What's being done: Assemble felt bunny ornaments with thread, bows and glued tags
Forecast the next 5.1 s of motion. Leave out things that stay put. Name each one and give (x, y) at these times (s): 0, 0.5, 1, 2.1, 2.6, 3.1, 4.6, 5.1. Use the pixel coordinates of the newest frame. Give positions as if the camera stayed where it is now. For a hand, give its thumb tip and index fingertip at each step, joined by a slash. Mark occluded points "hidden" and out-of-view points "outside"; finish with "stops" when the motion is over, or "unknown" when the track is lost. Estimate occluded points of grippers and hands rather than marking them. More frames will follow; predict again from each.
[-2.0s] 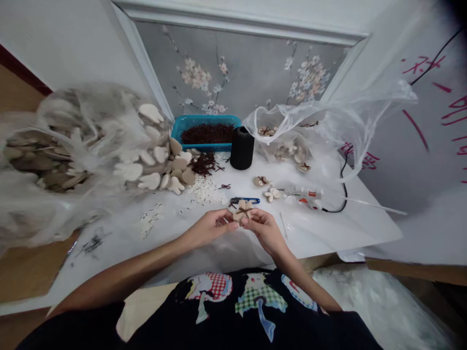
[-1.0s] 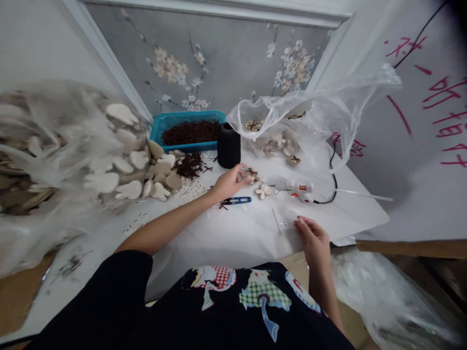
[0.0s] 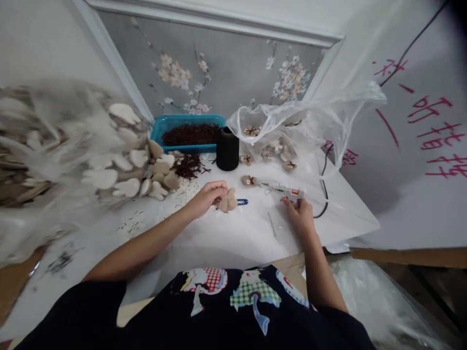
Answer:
beige felt bunny: (228, 201) (211, 207) (208, 207) (205, 205) (205, 204) (194, 198) (99, 209) (21, 258)
white hot glue gun: (291, 193) (271, 204) (268, 204) (270, 209) (275, 207) (286, 198) (278, 203) (278, 203)
left hand: (231, 191)/(224, 196) (211, 191)/(202, 202) (208, 193)/(199, 203) (204, 190)/(196, 199) (203, 189)/(197, 198) (193, 185)/(187, 193) (94, 183)/(107, 195) (29, 221)/(46, 232)
right hand: (283, 198)/(290, 205) (262, 212)/(272, 221) (260, 214)/(274, 228) (265, 218)/(278, 235) (268, 217)/(278, 231) (277, 205)/(286, 214) (123, 256)/(119, 257) (108, 273)/(97, 265)

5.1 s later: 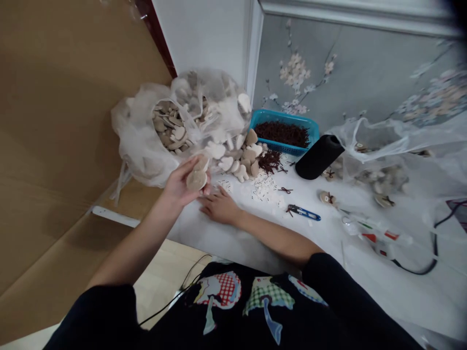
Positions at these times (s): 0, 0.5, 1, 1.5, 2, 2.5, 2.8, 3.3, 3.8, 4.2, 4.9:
beige felt bunny: (198, 176) (266, 165) (264, 168) (273, 177) (273, 181) (280, 186) (278, 188) (280, 188) (273, 187) (276, 191) (269, 189)
bunch of small white tags: (223, 187) (252, 193) (249, 192) hidden hidden hidden hidden hidden hidden hidden hidden
left hand: (203, 153)/(203, 165) (257, 153)/(257, 162) (252, 162)/(255, 163) (258, 172)/(262, 174) (261, 176)/(262, 178) (273, 183)/(264, 188) (273, 183)/(265, 189) (275, 185)/(266, 191) (268, 180)/(261, 186) (272, 185)/(264, 189) (270, 188)/(263, 193)
right hand: (200, 209)/(195, 200) (264, 194)/(262, 194) (273, 188)/(268, 187) (283, 211)/(282, 205) (277, 199)/(276, 201) (277, 197)/(273, 198) (274, 196)/(271, 198) (272, 201)/(285, 191) (289, 186)/(287, 185) (293, 183)/(294, 182) (285, 172)/(286, 178)

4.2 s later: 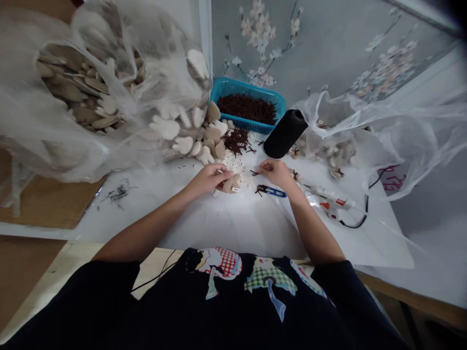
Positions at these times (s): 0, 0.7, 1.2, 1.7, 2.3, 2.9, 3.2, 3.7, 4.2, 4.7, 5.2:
beige felt bunny: (231, 183) (227, 184) (228, 187) (230, 192) (229, 192) (238, 195) (258, 197) (335, 166) stops
beige felt bunny: hidden hidden hidden hidden hidden hidden hidden hidden (229, 173) (250, 213) (246, 211)
small brown bow: hidden (252, 164) (251, 165) (234, 189) (232, 188) (238, 195) (254, 196) (295, 181) (331, 167) stops
left hand: (237, 173)/(229, 177) (235, 176)/(227, 182) (236, 178)/(228, 184) (237, 182)/(229, 187) (237, 182)/(230, 187) (245, 185)/(239, 191) (259, 195)/(253, 190) (299, 170)/(302, 159) (230, 172)/(230, 165) (244, 218)/(248, 217) (236, 213)/(241, 208)
right hand: (259, 168)/(260, 167) (251, 157)/(253, 163) (251, 161)/(249, 162) (238, 189)/(235, 192) (235, 190)/(234, 192) (242, 193)/(249, 180) (278, 206)/(279, 195) (329, 241)/(321, 245) (272, 222)/(270, 215) (255, 221)/(248, 219) (254, 217)/(250, 222)

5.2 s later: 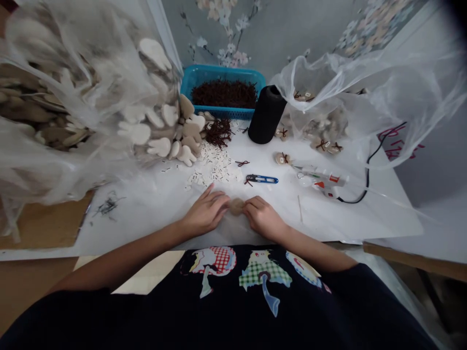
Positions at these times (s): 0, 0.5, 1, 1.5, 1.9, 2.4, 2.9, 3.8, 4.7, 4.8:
black thread spool: (267, 115) (267, 115) (258, 124) (245, 125) (235, 127) (232, 130) stops
beige felt bunny: (236, 206) (245, 197) (242, 155) (226, 180) (214, 187) (214, 183) (219, 188) (229, 191) (231, 183) (232, 186)
left hand: (225, 209)/(230, 203) (238, 137)/(236, 130) (232, 181)/(234, 178) (231, 166)/(227, 173) (217, 181)/(216, 189) (215, 188)/(216, 198) (221, 203)/(225, 206) (230, 186)/(226, 190) (228, 176)/(223, 183) (226, 177)/(223, 183)
right hand: (245, 210)/(241, 217) (254, 202)/(250, 208) (256, 159)/(252, 165) (240, 183)/(238, 189) (229, 187)/(229, 194) (227, 183)/(226, 190) (232, 193)/(224, 196) (235, 197)/(232, 199) (236, 188)/(234, 191) (239, 189)/(238, 193)

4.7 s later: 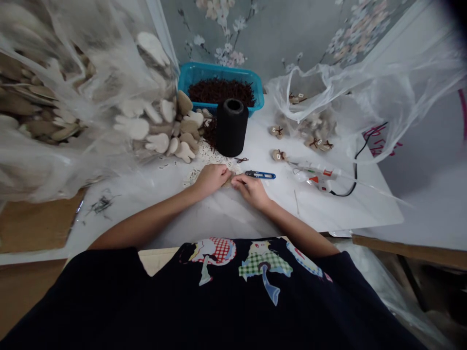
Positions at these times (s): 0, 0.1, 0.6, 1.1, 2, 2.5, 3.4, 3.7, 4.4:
black thread spool: (231, 127) (231, 127) (231, 127) (231, 127) (259, 111) (269, 119) stops
beige felt bunny: (231, 179) (232, 181) (238, 176) (240, 179) (269, 168) (256, 164) (248, 173) (246, 178) (254, 199)
left hand: (227, 172)/(223, 179) (225, 173)/(222, 179) (236, 180)/(226, 173) (236, 167)/(220, 174) (258, 125)/(244, 133) (254, 176)/(251, 153) (241, 177)/(235, 175) (239, 179)/(230, 179) (239, 204)/(241, 208)
right hand: (236, 183)/(233, 186) (239, 184)/(237, 189) (240, 179)/(238, 174) (236, 176)/(245, 186) (267, 160)/(270, 177) (258, 162)/(255, 174) (247, 183)/(247, 180) (250, 188)/(247, 194) (251, 190)/(253, 197)

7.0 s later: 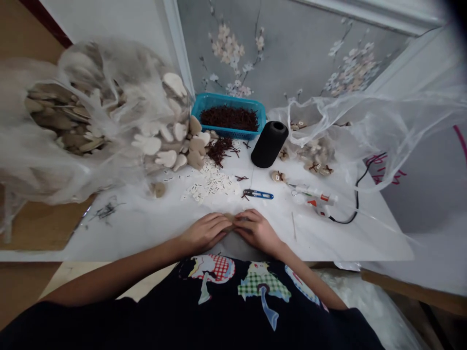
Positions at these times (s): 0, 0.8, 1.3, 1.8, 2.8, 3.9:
black thread spool: (269, 144) (269, 144) (269, 144) (269, 144) (249, 150) (245, 148)
beige felt bunny: (232, 221) (227, 220) (267, 209) (272, 186) (226, 196) (235, 182)
left hand: (227, 230)/(232, 226) (222, 227)/(219, 218) (262, 162)/(254, 162) (232, 167)/(230, 177) (234, 186)/(235, 190) (234, 201)/(234, 207)
right hand: (236, 228)/(231, 226) (236, 223)/(235, 229) (275, 217)/(274, 220) (276, 194)/(277, 196) (241, 197)/(240, 205) (244, 189)/(246, 196)

